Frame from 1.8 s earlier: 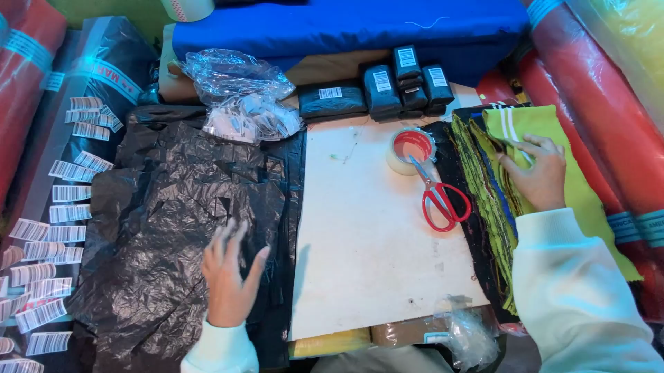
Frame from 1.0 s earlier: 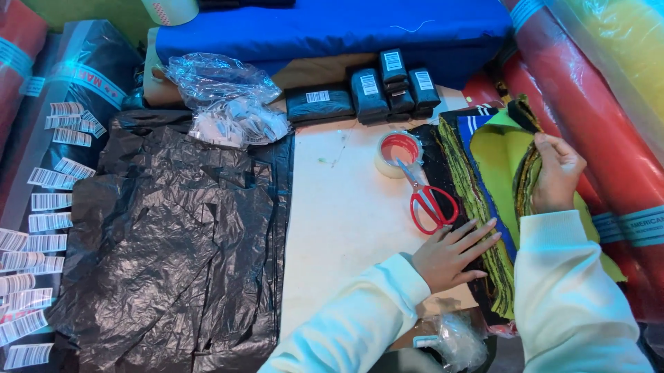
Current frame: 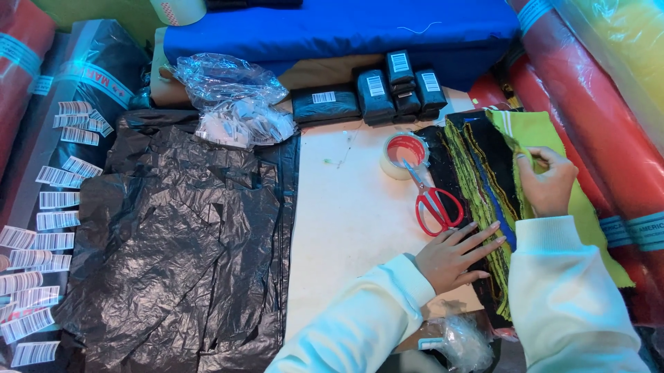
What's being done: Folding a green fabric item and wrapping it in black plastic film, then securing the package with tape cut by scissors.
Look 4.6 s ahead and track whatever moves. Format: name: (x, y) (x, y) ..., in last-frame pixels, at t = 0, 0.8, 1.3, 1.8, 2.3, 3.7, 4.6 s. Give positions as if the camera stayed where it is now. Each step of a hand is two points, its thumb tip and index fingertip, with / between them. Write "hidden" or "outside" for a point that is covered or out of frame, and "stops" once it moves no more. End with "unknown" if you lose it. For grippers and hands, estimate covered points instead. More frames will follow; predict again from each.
green fabric with white stripes: (550, 186) (433, 226) (356, 245) (357, 244) (371, 241) (346, 250) (342, 252)
left hand: (488, 278)/(502, 239) (388, 232)/(391, 219) (288, 250)/(270, 239) (268, 254)/(276, 242) (303, 269)/(299, 243) (349, 248)/(325, 216) (312, 256)/(279, 226)
right hand: (520, 154)/(521, 149) (421, 268)/(417, 246) (431, 249)/(441, 238) (436, 241)/(447, 231) (448, 230)/(459, 218) (375, 254)/(377, 245) (373, 249)/(380, 228)

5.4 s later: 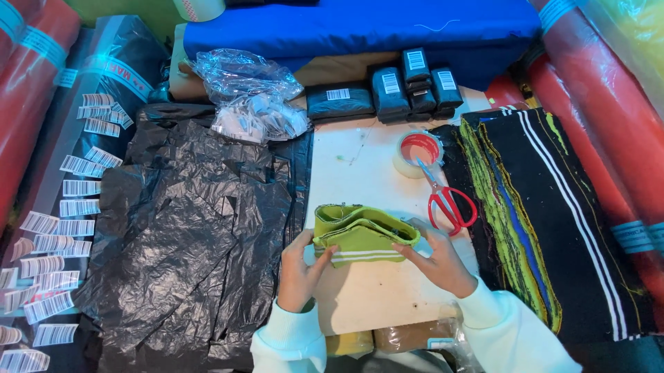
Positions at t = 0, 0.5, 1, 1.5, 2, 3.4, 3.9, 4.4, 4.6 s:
green fabric with white stripes: (364, 234) (374, 235) (378, 243) (379, 247) (377, 245) (370, 242) (359, 243) (360, 248) (362, 248)
left hand: (335, 246)/(328, 241) (341, 254)/(334, 245) (343, 238)/(339, 240) (371, 253)/(370, 241) (378, 259)/(368, 224) (386, 253)/(376, 233) (348, 228)/(343, 225) (344, 227)/(330, 213) (345, 225)/(327, 208)
right hand: (397, 245)/(391, 221) (400, 241)/(398, 226) (408, 228)/(413, 214) (398, 234)/(398, 201) (377, 261)/(366, 232) (381, 280)/(377, 258) (348, 291)/(347, 271) (355, 275)/(341, 236) (355, 273)/(344, 235)

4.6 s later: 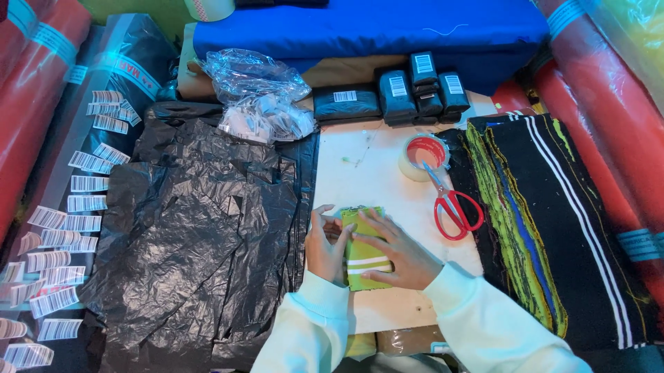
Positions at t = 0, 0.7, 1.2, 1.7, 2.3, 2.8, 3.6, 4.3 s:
green fabric with white stripes: (367, 249) (401, 234) (410, 230) (400, 238) (294, 219) (286, 216) (366, 223) (425, 229)
black plastic film sheet: (229, 235) (229, 235) (233, 240) (237, 239) (238, 239) (242, 235) (284, 237) (380, 255)
left hand: (351, 226)/(333, 208) (336, 223)/(327, 211) (223, 249)/(206, 233) (227, 253)/(210, 234) (223, 257)/(234, 233) (225, 258)/(232, 230) (205, 254)/(212, 227) (343, 284)/(336, 236)
right hand: (360, 273)/(349, 235) (402, 223)/(397, 208) (413, 215)/(397, 213) (399, 220)/(387, 221) (279, 203)/(292, 204) (268, 204)/(273, 193) (348, 202)/(352, 210) (413, 213)/(418, 195)

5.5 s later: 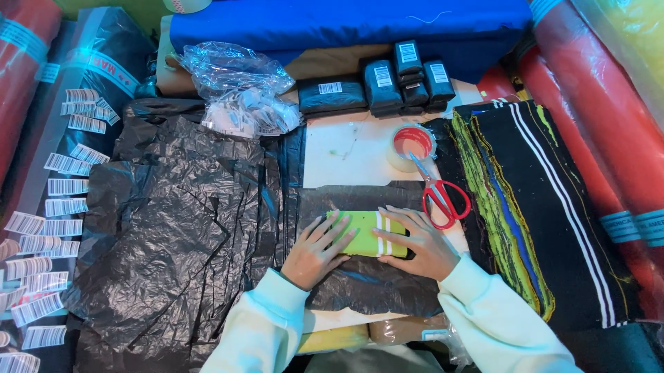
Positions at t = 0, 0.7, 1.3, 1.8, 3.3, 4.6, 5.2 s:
green fabric with white stripes: (366, 234) (365, 236) (368, 237) (362, 237) (361, 248) (369, 253) (362, 249)
left hand: (349, 252)/(358, 231) (340, 243)/(350, 232) (308, 226)/(306, 204) (314, 209)/(312, 186) (336, 232)/(343, 231) (353, 305)/(353, 261) (347, 252)/(345, 227)
right hand: (380, 255)/(370, 233) (381, 256)/(373, 233) (384, 255)/(375, 232) (379, 239)/(369, 231) (381, 232)/(380, 235) (396, 252)/(383, 240) (377, 251)/(374, 236)

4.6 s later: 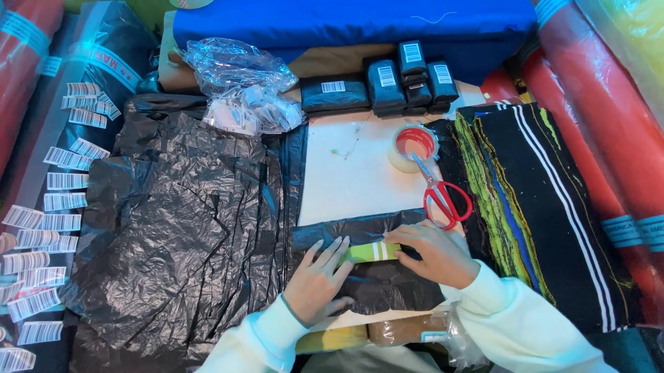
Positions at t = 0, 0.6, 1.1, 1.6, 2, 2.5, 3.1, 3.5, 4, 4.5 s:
left hand: (352, 305)/(352, 260) (347, 251)/(345, 227) (344, 245)/(340, 239) (365, 229)/(368, 205) (368, 249)/(366, 217) (366, 250)/(366, 226) (363, 250)/(365, 229) (359, 258)/(361, 226) (359, 282)/(343, 229) (361, 330)/(366, 284)
right hand: (396, 253)/(383, 240) (377, 251)/(374, 236) (374, 244)/(373, 240) (367, 235)/(372, 238) (370, 238)/(368, 238) (364, 243)/(369, 242) (345, 253)/(348, 209) (371, 261)/(365, 224) (373, 272)/(368, 226) (372, 283)/(368, 225)

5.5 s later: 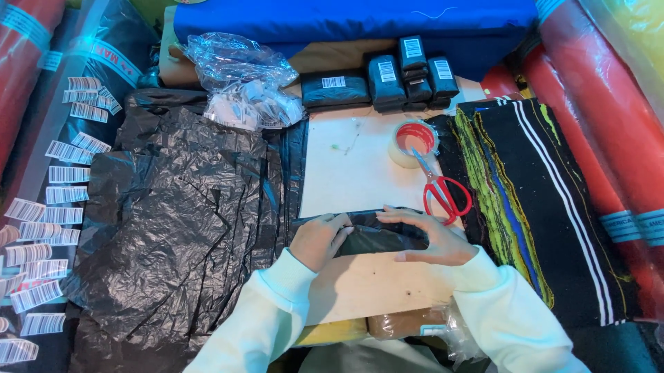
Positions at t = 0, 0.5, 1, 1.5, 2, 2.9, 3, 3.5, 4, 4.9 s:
black plastic film sheet: (369, 234) (370, 233) (369, 236) (370, 235) (370, 234) (370, 233) (370, 233) (358, 235) (358, 235) (348, 235)
left hand: (352, 229)/(349, 226) (350, 224)/(347, 226) (350, 239)/(350, 232) (352, 234)/(348, 227) (351, 234)/(348, 228) (350, 235)/(346, 230) (351, 236)/(346, 230) (349, 237)/(347, 230) (347, 235)/(347, 226) (378, 292)/(366, 259)
right hand: (395, 260)/(379, 221) (398, 226)/(394, 225) (380, 250)/(381, 219) (385, 259)/(385, 209) (390, 255)/(390, 207) (425, 235)/(428, 227) (419, 228)/(426, 214) (362, 232)/(367, 224) stops

